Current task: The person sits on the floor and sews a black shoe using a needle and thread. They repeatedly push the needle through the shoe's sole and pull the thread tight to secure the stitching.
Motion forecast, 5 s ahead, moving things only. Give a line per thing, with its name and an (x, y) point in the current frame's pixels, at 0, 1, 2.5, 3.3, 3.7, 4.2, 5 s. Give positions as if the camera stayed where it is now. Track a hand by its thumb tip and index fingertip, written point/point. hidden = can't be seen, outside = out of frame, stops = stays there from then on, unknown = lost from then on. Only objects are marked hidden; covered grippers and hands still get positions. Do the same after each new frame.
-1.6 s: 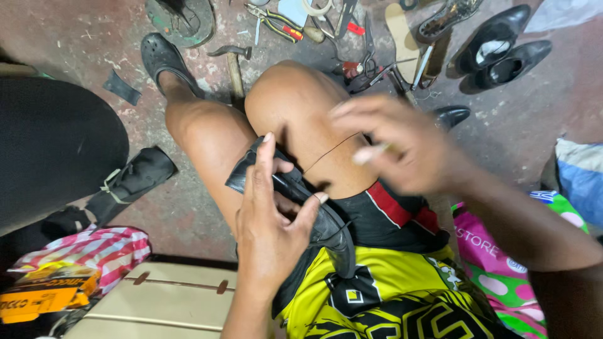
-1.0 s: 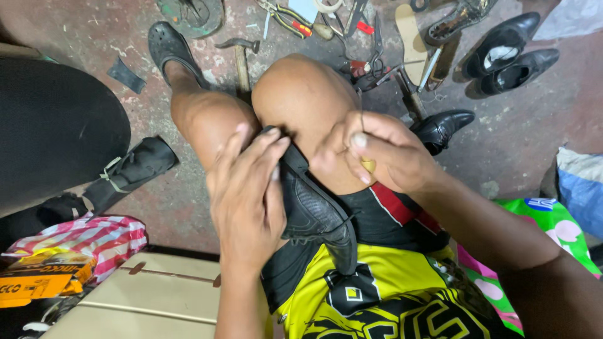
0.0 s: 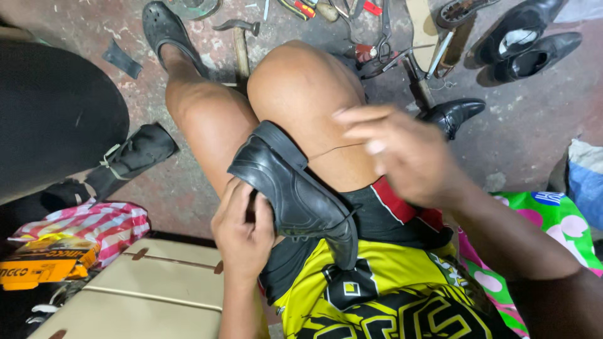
black leather shoe with stitched heel: (300, 193) (302, 194) (286, 194) (290, 197) (289, 195) (290, 190) (297, 194)
yellow-handled stitching awl: hidden (371, 149) (400, 128) (309, 175) (309, 170) (297, 163) (317, 160)
black thread: (334, 148) (349, 147) (333, 127) (336, 129) (336, 129) (336, 129) hidden
left hand: (256, 195)/(254, 178) (248, 201)/(258, 197) (266, 180)/(261, 160) (275, 180)/(271, 165) (275, 180)/(272, 168) (278, 178)/(272, 177) (267, 192)/(272, 185)
right hand: (380, 145)/(355, 135) (361, 136)/(357, 153) (397, 125)/(381, 115) (319, 184)/(304, 167) (323, 182)/(302, 163) (326, 187)/(298, 157) (322, 167)/(316, 157)

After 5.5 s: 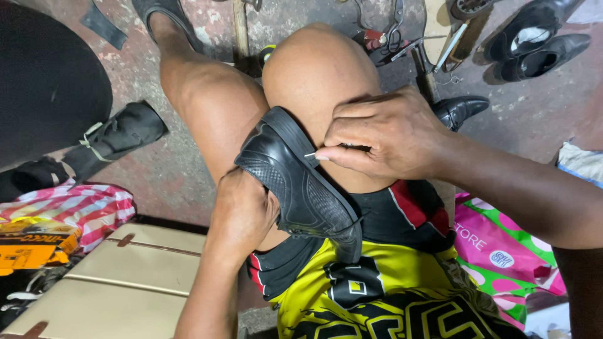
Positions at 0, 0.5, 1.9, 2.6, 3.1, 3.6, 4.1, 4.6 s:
black leather shoe with stitched heel: (301, 184) (303, 184) (329, 174) (319, 184) (304, 184) (301, 184) (305, 185) (315, 188)
yellow-handled stitching awl: (339, 150) (334, 153) (383, 138) (357, 145) (330, 153) (318, 154) (344, 135) (392, 137)
left hand: (267, 178)/(272, 168) (281, 181)/(283, 175) (264, 258)/(263, 249) (213, 206)/(229, 207) (271, 173)/(278, 167) (269, 183)/(269, 190) (275, 180)/(272, 186) (303, 195)/(286, 185)
right hand: (321, 161)/(341, 149) (311, 166)/(342, 150) (366, 144)/(374, 143) (340, 152)/(344, 144) (324, 163)/(321, 151) (313, 169)/(322, 149) (316, 162)/(357, 131) (365, 155)/(408, 136)

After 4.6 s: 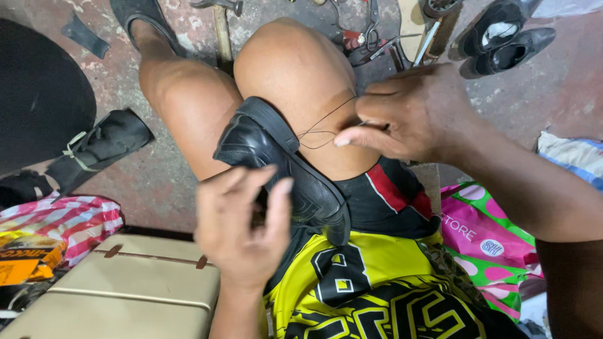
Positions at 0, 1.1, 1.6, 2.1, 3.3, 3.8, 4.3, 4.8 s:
black leather shoe with stitched heel: (292, 174) (300, 177) (291, 174) (299, 174) (280, 170) (285, 172) (289, 170) (290, 173)
yellow-handled stitching awl: (367, 124) (310, 157) (315, 154) (320, 151) (313, 141) (339, 150) (364, 126) (325, 121)
black thread: (322, 127) hidden (327, 111) (350, 101) (233, 172) (335, 97) (318, 135) (353, 87)
left hand: (281, 182)/(264, 172) (309, 166)/(271, 100) (315, 175)/(242, 97) (314, 165)/(247, 94) (211, 190)/(206, 179) (251, 170)/(242, 189) (256, 176)/(246, 146) (267, 168)/(261, 149)
right hand: (342, 143)/(383, 122) (296, 169)/(297, 157) (498, 7)/(500, 10) (332, 148)/(318, 121) (284, 180)/(285, 101) (318, 183)/(312, 111) (332, 133)/(340, 130) (298, 128)/(314, 136)

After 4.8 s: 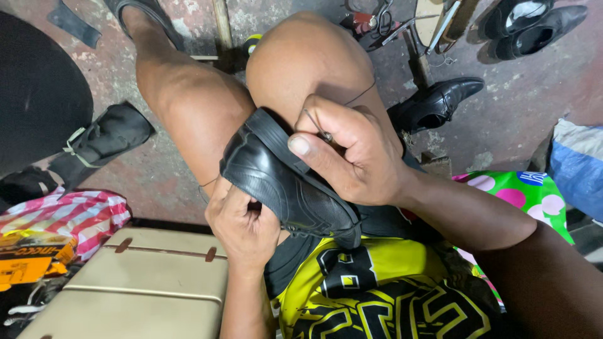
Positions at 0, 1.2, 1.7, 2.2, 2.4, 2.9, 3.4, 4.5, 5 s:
black leather shoe with stitched heel: (292, 184) (276, 185) (280, 186) (278, 180) (279, 179) (282, 184) (278, 182) (283, 186) (279, 182)
yellow-handled stitching awl: (326, 135) (388, 158) (301, 156) (296, 155) (296, 155) (294, 157) (288, 157) (315, 143) (296, 152)
black thread: (356, 96) (340, 118) (340, 118) (340, 118) (340, 118) (340, 118) (340, 118) (201, 174) (193, 168)
left hand: (268, 178)/(261, 160) (259, 170)/(251, 155) (259, 174)/(255, 169) (257, 180)/(249, 156) (256, 182)/(249, 159) (260, 179)/(251, 157) (265, 179)/(262, 189) (252, 178)/(243, 164) (260, 178)/(248, 164)
right hand: (298, 143)/(315, 150) (370, 156)/(353, 133) (317, 161)/(292, 144) (322, 170)/(298, 148) (320, 172)/(298, 149) (319, 176)/(295, 149) (319, 184)/(293, 152) (295, 159)/(318, 144) (297, 160)/(318, 145)

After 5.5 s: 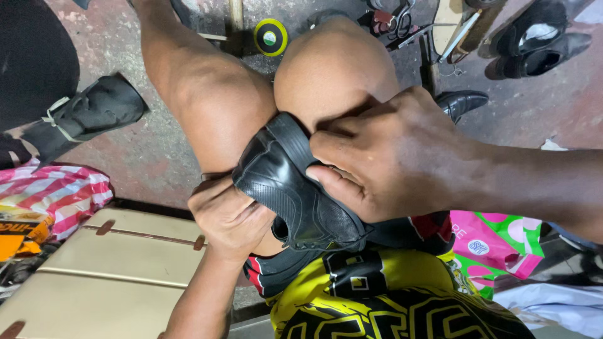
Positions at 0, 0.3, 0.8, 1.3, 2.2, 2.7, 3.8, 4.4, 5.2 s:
black leather shoe with stitched heel: (298, 190) (301, 199) (408, 176) (436, 164) (489, 177) (486, 173) (488, 175) (488, 172) (499, 178)
yellow-handled stitching awl: (337, 170) (340, 173) (504, 162) (542, 153) hidden hidden hidden hidden hidden
black thread: (210, 181) (210, 185) (242, 223) hidden hidden hidden hidden hidden hidden
wooden-handled hammer: (236, 17) (236, 17) (236, 17) (236, 17) (236, 17) (236, 17) (236, 17) (236, 17) outside
thin wooden sticks: hidden hidden (199, 116) (199, 116) (221, 59) (219, 51) outside stops
left hand: (280, 180)/(270, 168) (276, 188)/(268, 182) (101, 248)/(70, 246) outside (225, 71)/(203, 56) (214, 60)/(208, 70) (235, 38)/(224, 46) (236, 53)/(223, 59) (247, 25)/(242, 28)
right hand: (319, 175)/(334, 156) (322, 178)/(337, 166) (475, 157)/(483, 156) (512, 147)/(516, 148) (525, 99)/(534, 97) (525, 120)/(533, 119) (519, 126)/(529, 126) (513, 76)/(525, 77) (506, 46)/(520, 45)

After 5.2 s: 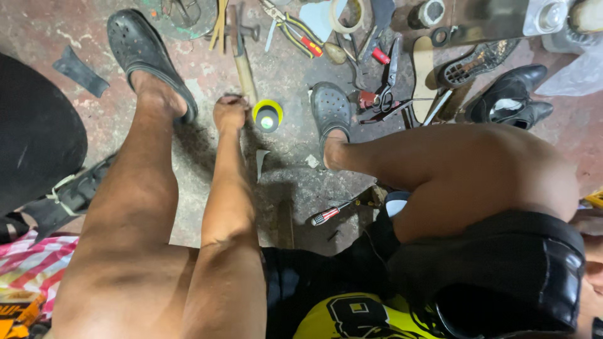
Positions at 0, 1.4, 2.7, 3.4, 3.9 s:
black leather shoe with stitched heel: (490, 275) (350, 302) (303, 251) (310, 280) (314, 284)
yellow-handled stitching awl: hidden (401, 282) (351, 269) (433, 239) (366, 301)
black thread: hidden (277, 288) hidden (376, 236) (366, 265)
wooden-handled hammer: (243, 64) (264, 84) stops
left hand: (244, 92)/(239, 93) (222, 295)/(236, 301) (285, 267)/(285, 276) (265, 303)/(262, 295) (326, 288)/(319, 291)
right hand: (488, 151)/(500, 147) (389, 291)/(388, 277) (340, 281)/(365, 264) (394, 245)/(452, 238) (366, 314)/(384, 277)

